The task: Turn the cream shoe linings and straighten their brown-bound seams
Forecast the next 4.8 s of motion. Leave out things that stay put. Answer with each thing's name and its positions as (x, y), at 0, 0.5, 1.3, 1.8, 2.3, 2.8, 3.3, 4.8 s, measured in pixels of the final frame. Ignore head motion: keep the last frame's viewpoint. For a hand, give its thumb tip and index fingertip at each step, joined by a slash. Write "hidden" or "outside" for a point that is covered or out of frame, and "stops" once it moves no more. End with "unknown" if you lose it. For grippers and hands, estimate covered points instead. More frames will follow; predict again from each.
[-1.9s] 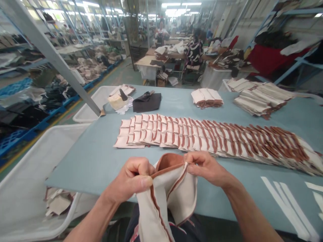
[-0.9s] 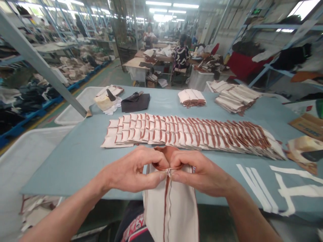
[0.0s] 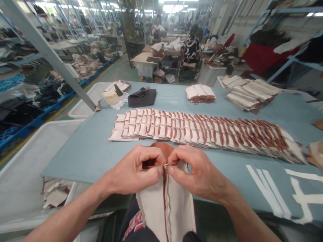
cream shoe lining with brown seams: (166, 196) (162, 195) (157, 193) (164, 193) (173, 193) (174, 198) (174, 199) (182, 209)
left hand: (161, 171)/(157, 178) (153, 167)/(148, 174) (146, 162)/(143, 169) (156, 161)/(155, 169) (157, 165)/(162, 167) (159, 168)/(164, 169) (162, 173)/(166, 170) (162, 181)/(165, 190)
right hand: (170, 167)/(172, 170) (161, 164)/(163, 166) (158, 162)/(155, 163) (164, 164)/(164, 168) (169, 154)/(177, 172) (165, 159)/(173, 179) (166, 169)/(178, 179) (176, 179)/(181, 190)

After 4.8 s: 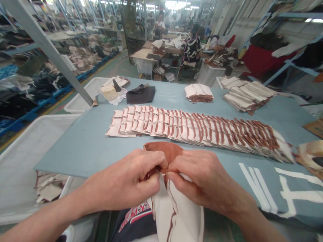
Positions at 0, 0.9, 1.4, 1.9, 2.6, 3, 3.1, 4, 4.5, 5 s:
cream shoe lining with brown seams: (174, 198) (172, 192) (174, 189) (174, 188) (176, 189) (175, 190) (175, 190) (177, 190) (176, 187) (178, 182)
left hand: (156, 173)/(159, 181) (166, 163)/(163, 168) (169, 160)/(164, 166) (170, 162)/(163, 167) (170, 163)/(166, 168) (172, 163)/(167, 169) (172, 163)/(166, 170) (172, 165)/(167, 169) (172, 163)/(170, 169) (174, 156)/(166, 169)
right hand: (171, 171)/(174, 181) (173, 153)/(173, 157) (173, 154)/(171, 159) (175, 157)/(179, 166) (182, 156)/(180, 163) (178, 156)/(174, 161) (177, 156)/(176, 162) (180, 155)/(183, 164) (178, 156)/(179, 164) (179, 151)/(181, 162)

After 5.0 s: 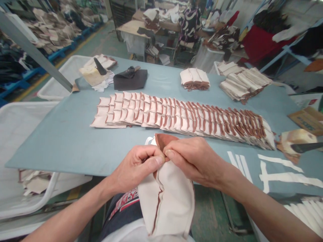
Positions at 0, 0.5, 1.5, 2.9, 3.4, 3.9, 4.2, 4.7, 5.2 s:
cream shoe lining with brown seams: (167, 188) (163, 183) (157, 186) (142, 204) (116, 192) (106, 187) (118, 176) (134, 185) (119, 196)
left hand: (164, 158)/(153, 172) (158, 155)/(149, 171) (156, 161)/(145, 169) (144, 210)/(136, 228) (103, 168)/(112, 174) (99, 159)/(93, 171) (83, 152)/(89, 163) (120, 164)/(123, 166) (124, 177)/(121, 182)
right hand: (169, 151)/(171, 163) (163, 153)/(177, 165) (166, 155)/(171, 168) (153, 195)/(159, 198) (129, 158)/(141, 169) (123, 145)/(137, 154) (145, 148)/(149, 153) (138, 153)/(145, 160) (128, 179)/(139, 170)

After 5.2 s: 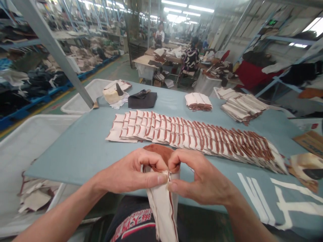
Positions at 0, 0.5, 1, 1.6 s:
cream shoe lining with brown seams: (163, 195) (168, 191) (168, 186) (167, 191)
left hand: (166, 179)/(161, 185) (172, 173)/(168, 177) (171, 166)/(165, 170) (171, 168)/(159, 181)
right hand: (168, 181)/(174, 176) (175, 170)/(178, 174) (173, 164)/(177, 170) (175, 168)/(175, 177)

